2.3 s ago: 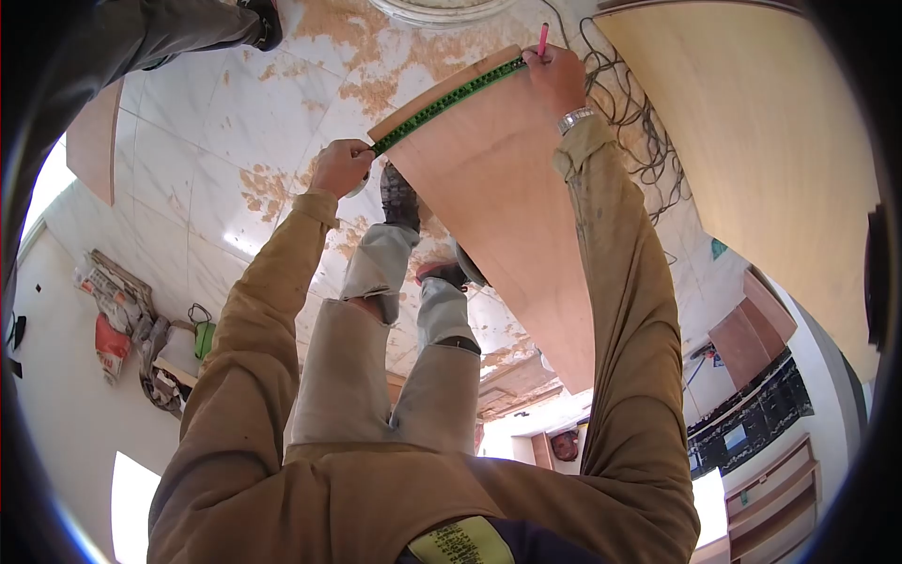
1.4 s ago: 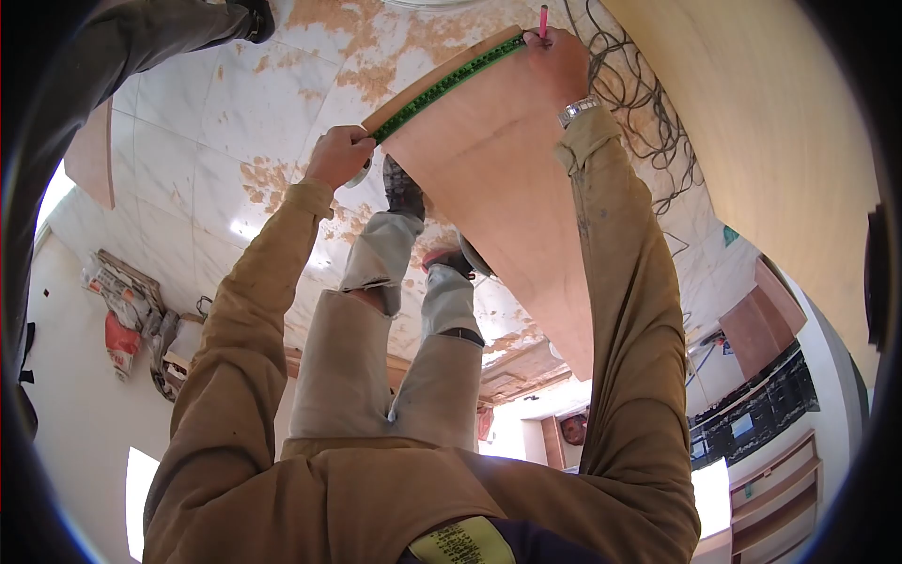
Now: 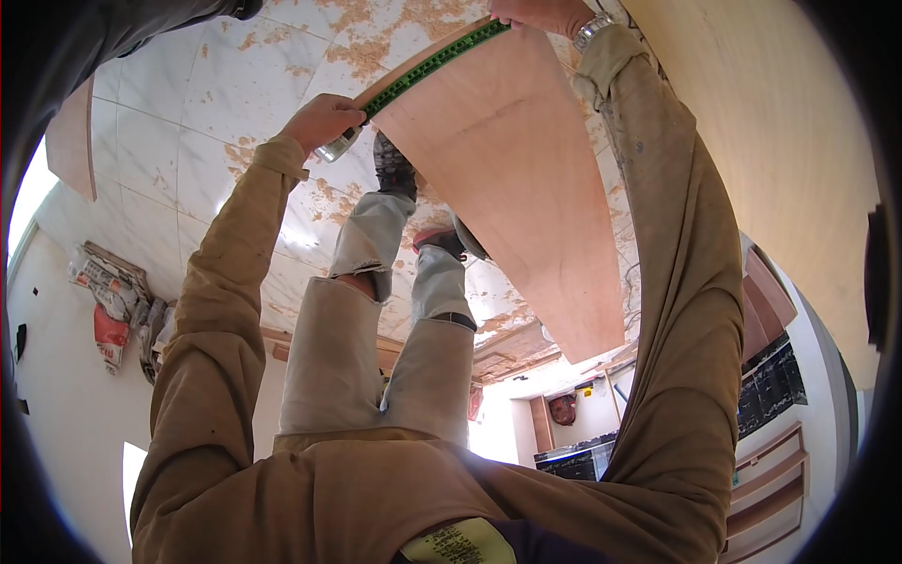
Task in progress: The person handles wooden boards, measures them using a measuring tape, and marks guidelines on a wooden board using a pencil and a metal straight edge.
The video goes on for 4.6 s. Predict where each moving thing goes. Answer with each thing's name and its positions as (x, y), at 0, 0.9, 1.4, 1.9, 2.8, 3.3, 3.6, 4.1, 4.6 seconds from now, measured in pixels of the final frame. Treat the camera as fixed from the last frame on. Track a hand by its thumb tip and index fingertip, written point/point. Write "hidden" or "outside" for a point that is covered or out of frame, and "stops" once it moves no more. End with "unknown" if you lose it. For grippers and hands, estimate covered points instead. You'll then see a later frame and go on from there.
green tape measure: (414, 73) (423, 69) (523, 157) (572, 296) (577, 315) stops
pink pencil: hidden hidden (598, 299) (587, 388) (626, 297) stops
left hand: (365, 114)/(362, 122) (364, 115)/(361, 122) (459, 211)/(452, 214) (539, 328)/(534, 325) stops
right hand: (497, 5)/(513, 14) outside (592, 289)/(585, 284) (585, 381)/(583, 377) (617, 301)/(616, 297) (611, 297)/(612, 293) stops

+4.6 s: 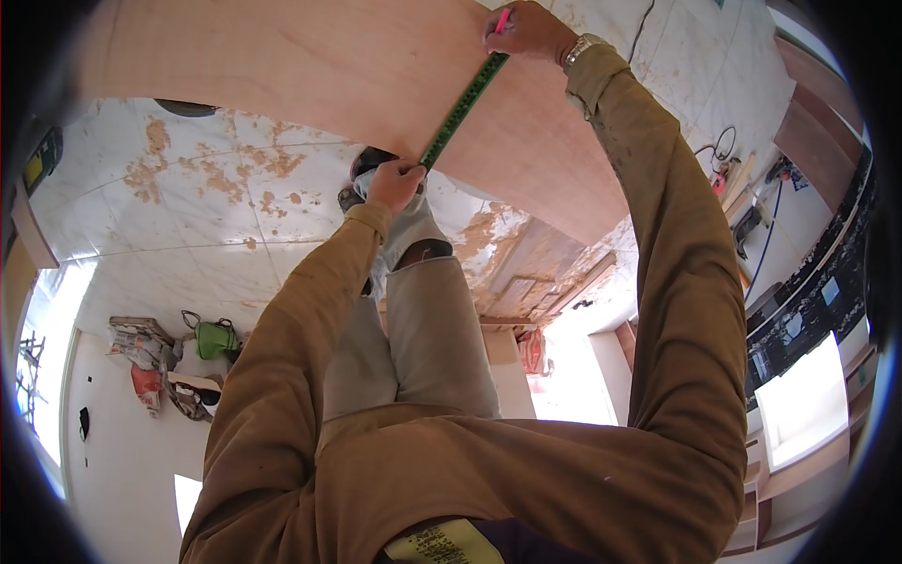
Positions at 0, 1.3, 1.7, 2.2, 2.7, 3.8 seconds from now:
green tape measure: (457, 114) (226, 252) (160, 251) (168, 260) (266, 391) (391, 459)
pink pencil: (502, 23) hidden hidden hidden hidden (394, 465)
left hand: (422, 169)/(420, 176) (216, 231)/(235, 225) (151, 225)/(167, 211) (158, 239)/(173, 233) (265, 400)/(277, 383) (402, 455)/(404, 442)

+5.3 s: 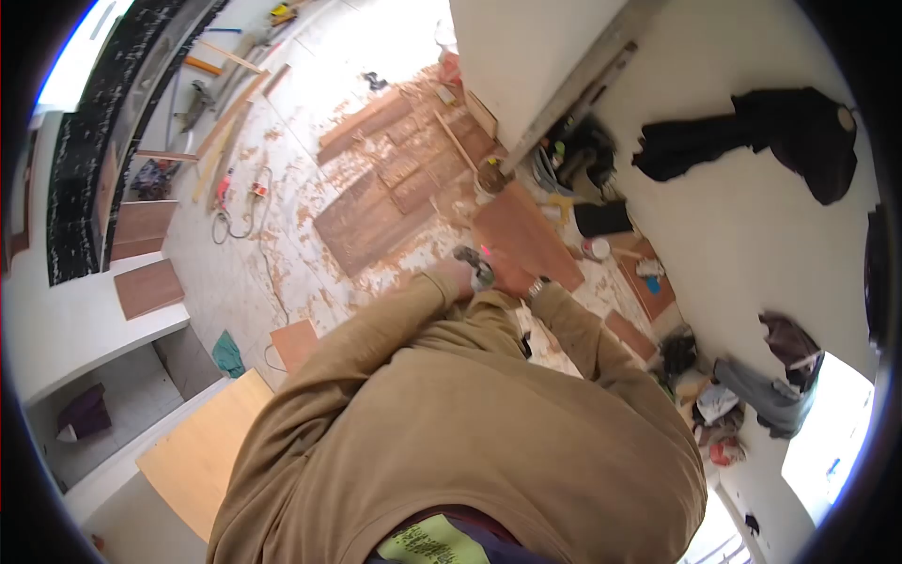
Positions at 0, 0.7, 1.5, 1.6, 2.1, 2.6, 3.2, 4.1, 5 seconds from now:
green tape measure: (479, 271) (447, 315) (450, 308) (457, 302) (461, 250) hidden hidden hidden hidden
pink pencil: (486, 252) (448, 290) (447, 292) (453, 281) hidden hidden hidden (306, 417) (318, 422)
long metal straight edge: (575, 87) (575, 87) (575, 87) (575, 87) (575, 87) (622, 38) (216, 307) (360, 441) (363, 427)
left hand: (480, 296)/(462, 284) (444, 338)/(439, 315) (442, 314)/(442, 309) (445, 309)/(446, 303) (448, 254)/(441, 253) (369, 344)/(370, 349) (371, 392)/(332, 376) (347, 488)/(353, 478) (357, 469)/(374, 467)
right hand: (478, 290)/(476, 258) (446, 330)/(441, 288) (443, 327)/(443, 295) (449, 315)/(445, 285) (476, 245)/(481, 232) outside (276, 413)/(266, 397) (324, 413)/(310, 419) (325, 418)/(320, 424)

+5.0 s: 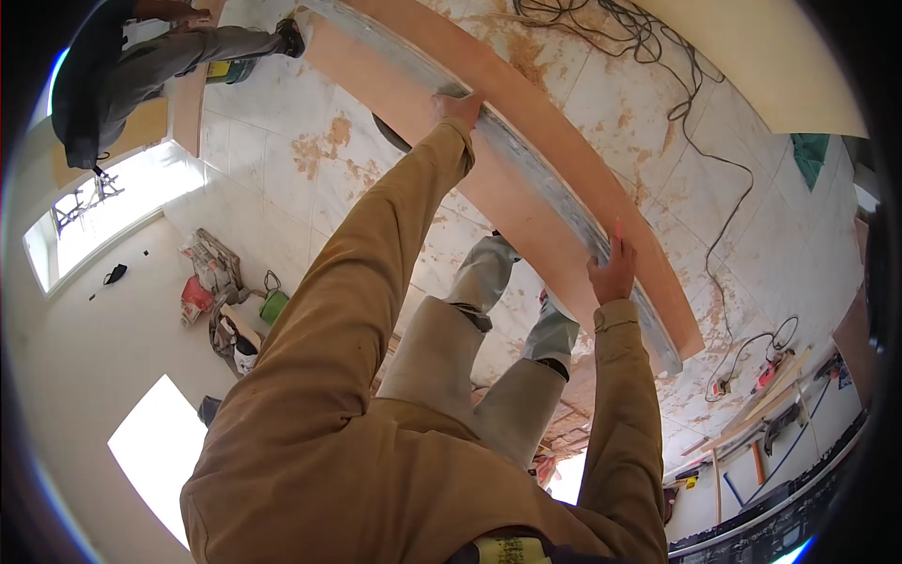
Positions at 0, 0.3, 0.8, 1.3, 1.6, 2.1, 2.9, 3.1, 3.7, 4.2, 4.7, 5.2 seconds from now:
pink pencil: (617, 228) (634, 239) (652, 265) stops
long metal straight edge: (528, 166) (559, 185) (572, 193) (571, 190) (542, 157) (538, 148) (534, 148) (534, 149) (553, 172) (574, 194) stops
left hand: (484, 91)/(453, 100) (483, 89)/(448, 96) (490, 87)/(435, 81) (486, 84)/(440, 75) (489, 88)/(436, 77) (487, 85)/(441, 78) stops
right hand: (597, 257)/(612, 229) (608, 263)/(629, 240) (625, 284)/(644, 265) (627, 282)/(646, 264) (628, 282)/(648, 260) (628, 282)/(648, 263) (627, 283)/(647, 264) (628, 282)/(647, 263) (626, 280)/(647, 260) (629, 288)/(648, 268) stops

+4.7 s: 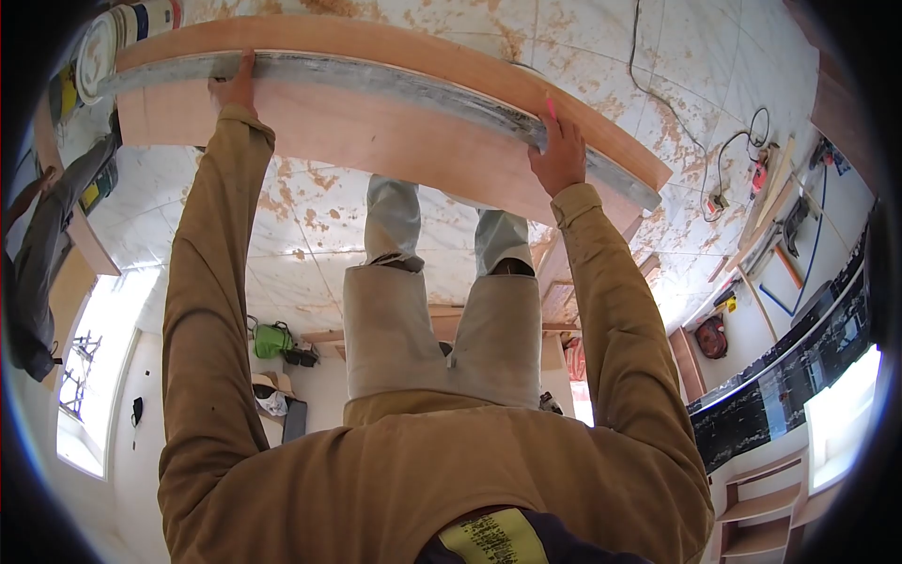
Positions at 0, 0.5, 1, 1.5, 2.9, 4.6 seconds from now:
pink pencil: (551, 107) (552, 107) (547, 103) (548, 108) hidden (546, 28)
long metal straight edge: (400, 83) (400, 83) (401, 81) (311, 66) hidden (395, 102)
left hand: (252, 50)/(222, 64) (252, 48)/(221, 66) (255, 48)/(214, 74) (254, 50)/(212, 80) unknown

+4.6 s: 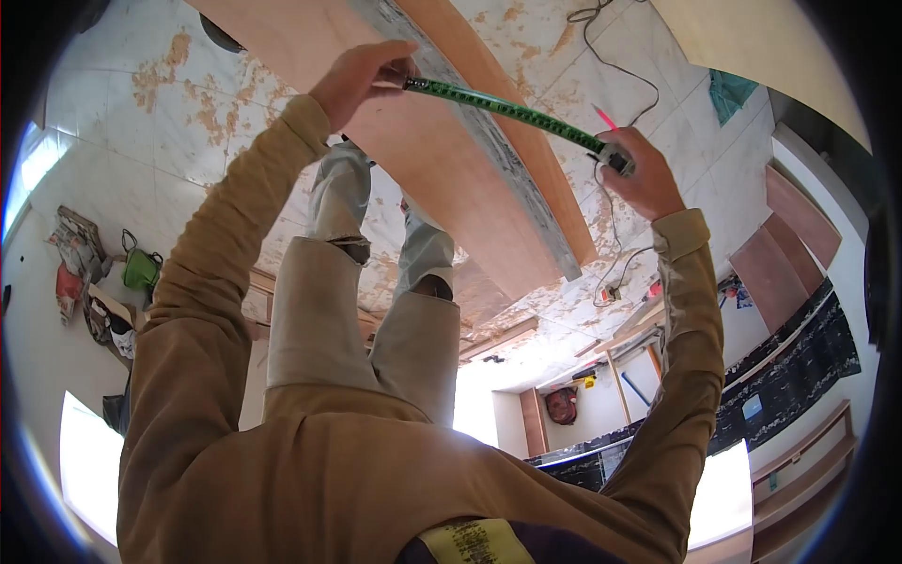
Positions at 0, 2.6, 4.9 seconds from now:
green tape measure: (519, 113) hidden (538, 61)
long metal straight edge: (458, 96) (470, 109) (433, 62)
left hand: (405, 46)/(410, 65) (469, 52)/(396, 50) outside
right hand: (607, 169)/(605, 141) (645, 118)/(642, 112) (615, 39)/(607, 28)

